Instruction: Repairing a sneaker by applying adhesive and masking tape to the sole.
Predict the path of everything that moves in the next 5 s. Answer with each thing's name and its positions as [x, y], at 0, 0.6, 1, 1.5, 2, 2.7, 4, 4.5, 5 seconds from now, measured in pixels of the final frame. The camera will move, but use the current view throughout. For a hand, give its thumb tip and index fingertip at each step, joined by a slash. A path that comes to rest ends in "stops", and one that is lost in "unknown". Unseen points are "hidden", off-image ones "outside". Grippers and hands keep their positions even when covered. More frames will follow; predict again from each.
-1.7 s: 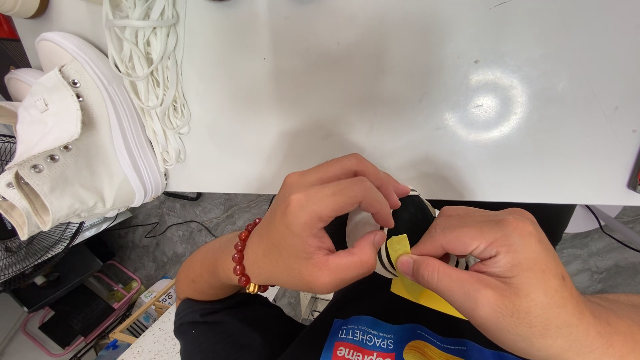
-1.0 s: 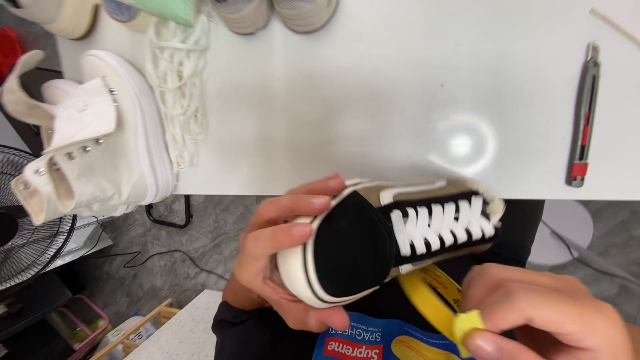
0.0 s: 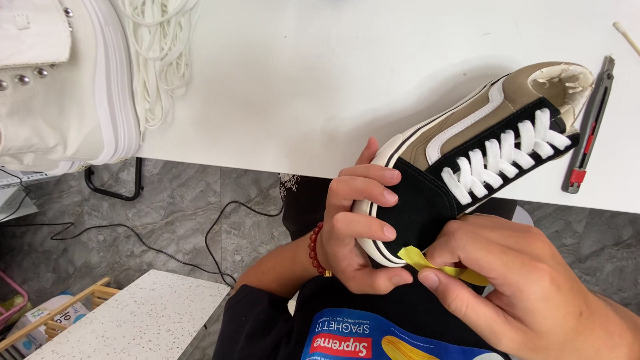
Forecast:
yellow masking tape roll with loose end: [440, 268] [426, 269] [421, 267] [416, 265] [413, 266] [404, 262] [396, 251] stops
left hand: [410, 277]/[385, 232] [382, 266]/[387, 243] [381, 260]/[377, 217] [379, 259]/[368, 205] [377, 260]/[367, 203] [386, 251]/[360, 191] [380, 248]/[349, 184] [375, 247]/[346, 186] [387, 249]/[342, 187]
right hand: [430, 281]/[442, 275] [424, 291]/[435, 281] [421, 287]/[428, 274] [417, 286]/[427, 273] [416, 287]/[425, 274] [414, 282]/[420, 267] [413, 272]/[417, 262] stops

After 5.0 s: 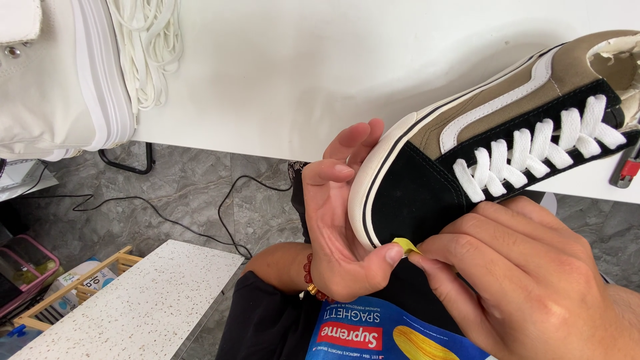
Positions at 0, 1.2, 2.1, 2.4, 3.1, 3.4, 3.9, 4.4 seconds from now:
yellow masking tape roll with loose end: [409, 247] [415, 257] [409, 255] [408, 254] [407, 253] [409, 255] [414, 258] [415, 262]
left hand: [399, 247]/[348, 177] [385, 250]/[353, 184] [386, 251]/[359, 190] [395, 247]/[360, 192] [380, 249]/[351, 182] [386, 248]/[353, 192] [381, 255]/[356, 192] [387, 253]/[357, 196]
right hand: [428, 273]/[431, 257] [418, 272]/[433, 265] [420, 279]/[430, 263] [419, 275]/[430, 261] [419, 274]/[428, 262] [413, 269]/[428, 265] [412, 268]/[430, 265] [412, 275]/[433, 272]

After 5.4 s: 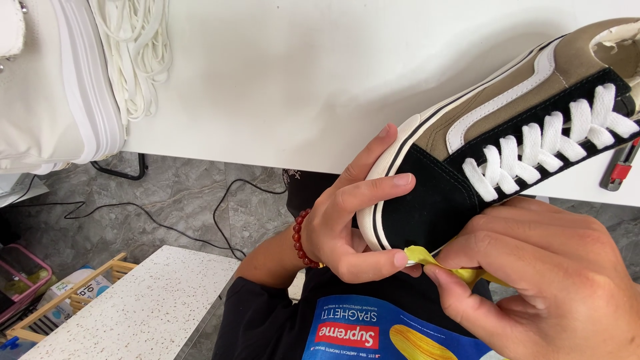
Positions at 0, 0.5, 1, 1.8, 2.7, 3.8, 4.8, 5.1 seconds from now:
black and tan sneaker with white laces: [505, 138] [505, 139] [506, 136] [504, 135] [504, 127] [493, 127] stops
yellow masking tape roll with loose end: [436, 262] [436, 265] [435, 265] [430, 261] [443, 253] [422, 242] stops
right hand: [437, 277]/[456, 277] [434, 277]/[453, 275] [432, 279]/[452, 275] [431, 275]/[452, 272] [434, 262]/[448, 250] [434, 255]/[450, 246] [434, 259]/[447, 249] [434, 263]/[448, 254]

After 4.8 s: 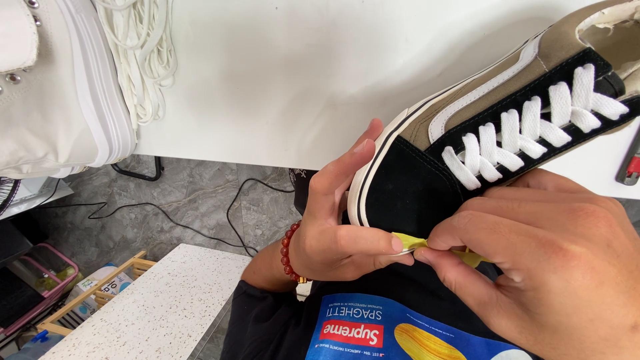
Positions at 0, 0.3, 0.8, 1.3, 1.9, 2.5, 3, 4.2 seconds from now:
yellow masking tape roll with loose end: [419, 243] [418, 246] [417, 247] [415, 245] [410, 241] [407, 241] stops
left hand: [419, 261]/[403, 249] [415, 263]/[401, 251] [414, 261]/[393, 247] [412, 264]/[392, 254] [412, 267]/[390, 253] [410, 263]/[392, 252] stops

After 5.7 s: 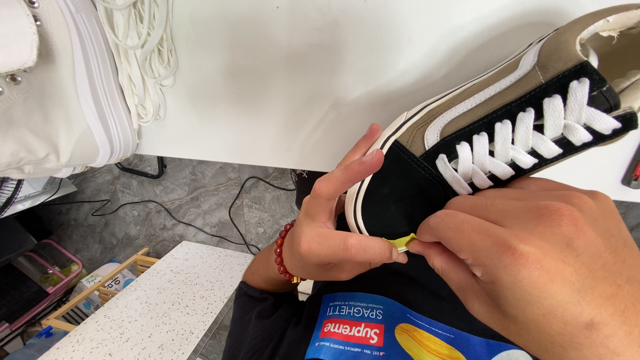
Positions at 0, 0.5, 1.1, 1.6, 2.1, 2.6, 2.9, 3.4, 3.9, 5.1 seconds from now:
black and tan sneaker with white laces: [486, 133] [482, 133] [485, 132] [485, 132] [486, 133] [485, 135] [484, 135] [479, 134] [475, 122] [471, 124]
yellow masking tape roll with loose end: [404, 242] [405, 247] [407, 255] [408, 250] [406, 244] [400, 239] [400, 239] [388, 232] [385, 208] [386, 198]
left hand: [409, 264]/[392, 255] [405, 253]/[379, 236] [405, 260]/[381, 233] [409, 259]/[394, 222] [408, 258]/[389, 235] [403, 258]/[387, 218] [389, 244]/[383, 214] [375, 230]/[360, 229] [371, 202]/[354, 209] [372, 189]/[362, 178]
right hand: [429, 253]/[441, 242] [429, 258]/[436, 252] [427, 272]/[436, 261] [432, 276]/[436, 262] [436, 260]/[441, 249] [427, 256]/[439, 243] [422, 257]/[434, 244] [399, 242]/[412, 234] [392, 219]/[403, 212] [402, 205]/[415, 200]

